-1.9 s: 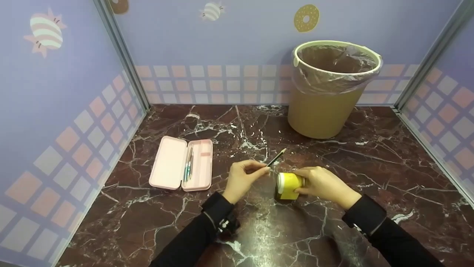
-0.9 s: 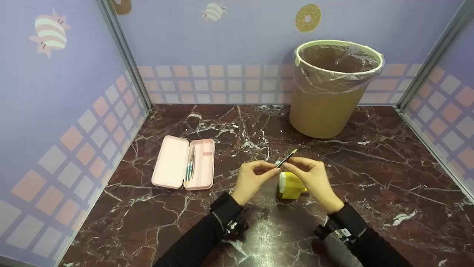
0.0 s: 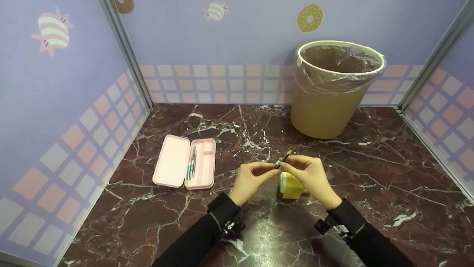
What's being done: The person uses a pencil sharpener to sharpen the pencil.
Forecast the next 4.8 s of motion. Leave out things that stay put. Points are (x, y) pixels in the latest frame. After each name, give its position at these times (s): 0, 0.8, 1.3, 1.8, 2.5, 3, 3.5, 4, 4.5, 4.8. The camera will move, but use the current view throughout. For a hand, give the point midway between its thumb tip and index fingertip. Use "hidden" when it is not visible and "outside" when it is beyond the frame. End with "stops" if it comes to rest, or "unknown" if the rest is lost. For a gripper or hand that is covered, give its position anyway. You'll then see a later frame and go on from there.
black pencil: (284, 159) (274, 168) (273, 169) (268, 169) (258, 174) (248, 175) (237, 172) (211, 167) (197, 167) (196, 169)
left hand: (274, 166) (269, 166) (266, 165) (258, 164) (241, 173) (191, 158) (154, 156) (156, 160) stops
right hand: (279, 161) (272, 171) (272, 170) (272, 169) (266, 170) (256, 168) (246, 162) (221, 153) (207, 150) (202, 154)

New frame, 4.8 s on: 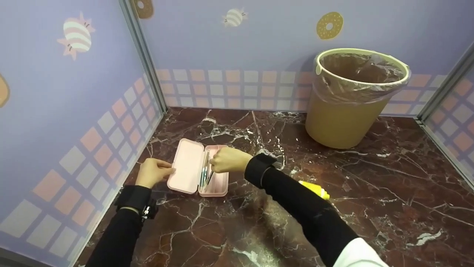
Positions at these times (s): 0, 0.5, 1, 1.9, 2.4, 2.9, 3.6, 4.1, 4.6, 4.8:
left hand: (171, 166) (172, 165) (172, 165) (171, 165) (171, 165) (172, 164) (172, 165) (172, 163) (184, 151) (212, 154)
right hand: (217, 161) (217, 164) (213, 167) (215, 169) (221, 161) (233, 165) (288, 177) (304, 189) stops

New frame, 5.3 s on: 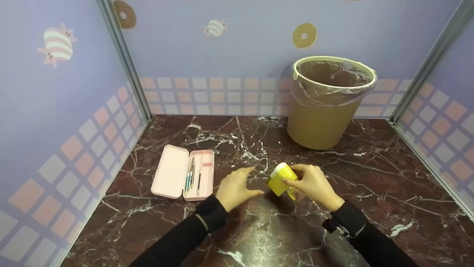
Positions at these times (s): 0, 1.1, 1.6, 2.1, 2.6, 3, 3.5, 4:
yellow crank pencil sharpener: (281, 179) (279, 175) (277, 176) (274, 186) (278, 197) (279, 194) stops
left hand: (255, 176) (270, 179) (270, 181) (267, 189) (267, 197) (265, 191) (270, 186) (276, 190)
right hand: (283, 172) (281, 170) (280, 170) (284, 178) (279, 189) (282, 187) (283, 184) (279, 186)

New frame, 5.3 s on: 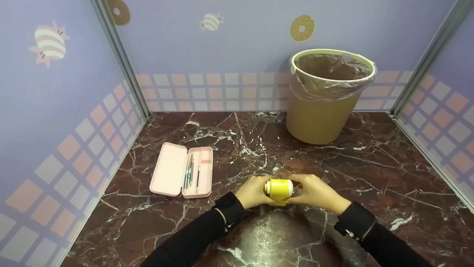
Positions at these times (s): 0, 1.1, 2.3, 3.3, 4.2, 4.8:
translucent yellow shavings drawer: hidden hidden hidden hidden (290, 200) (306, 198)
right hand: (282, 189) (281, 194) (281, 195) (282, 195) (286, 195) (309, 195)

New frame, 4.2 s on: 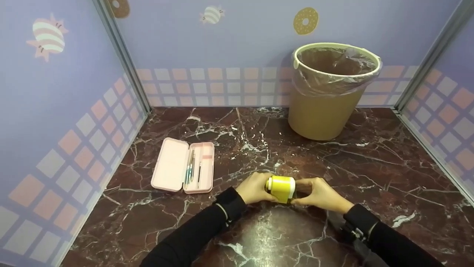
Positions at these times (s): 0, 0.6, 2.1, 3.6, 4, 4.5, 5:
translucent yellow shavings drawer: (291, 197) (308, 195) (369, 57) (335, 64) (338, 63) (343, 61) (347, 59)
right hand: (288, 192) (311, 191) (370, 53) (333, 62) (333, 65) (336, 63) (351, 53)

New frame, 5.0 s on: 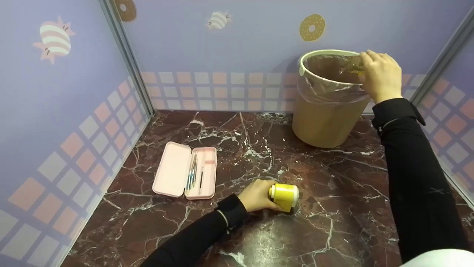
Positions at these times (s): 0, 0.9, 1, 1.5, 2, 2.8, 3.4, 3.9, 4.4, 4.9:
translucent yellow shavings drawer: (355, 67) (364, 74) (365, 74) (339, 103) (316, 171) (305, 203) (300, 204) (296, 205) (293, 206) hidden
right hand: (359, 62) (357, 67) (358, 68) (338, 102) (317, 169) (305, 198) (297, 199) (292, 199) (287, 198) (285, 198)

